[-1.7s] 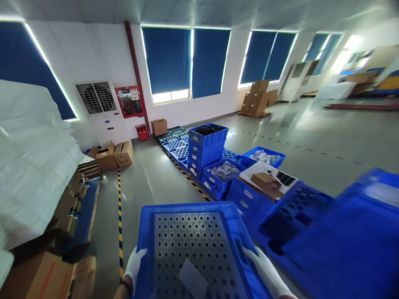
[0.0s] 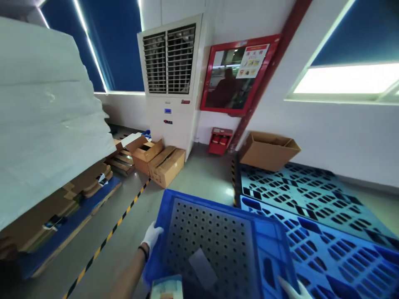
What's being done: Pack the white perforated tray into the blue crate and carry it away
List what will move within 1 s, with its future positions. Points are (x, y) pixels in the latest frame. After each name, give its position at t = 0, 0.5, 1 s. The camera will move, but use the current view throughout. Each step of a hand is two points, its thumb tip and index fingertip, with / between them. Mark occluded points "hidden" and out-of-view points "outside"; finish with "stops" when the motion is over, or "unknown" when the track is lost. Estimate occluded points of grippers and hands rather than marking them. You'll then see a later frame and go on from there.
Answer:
blue plastic crate: (218, 253) (232, 187) (239, 153)
white perforated tray: (210, 248) (230, 181) (238, 149)
small white paper slip: (203, 268) (223, 187) (236, 154)
left hand: (161, 228)/(160, 221) (198, 167)/(197, 167) (212, 142)/(209, 144)

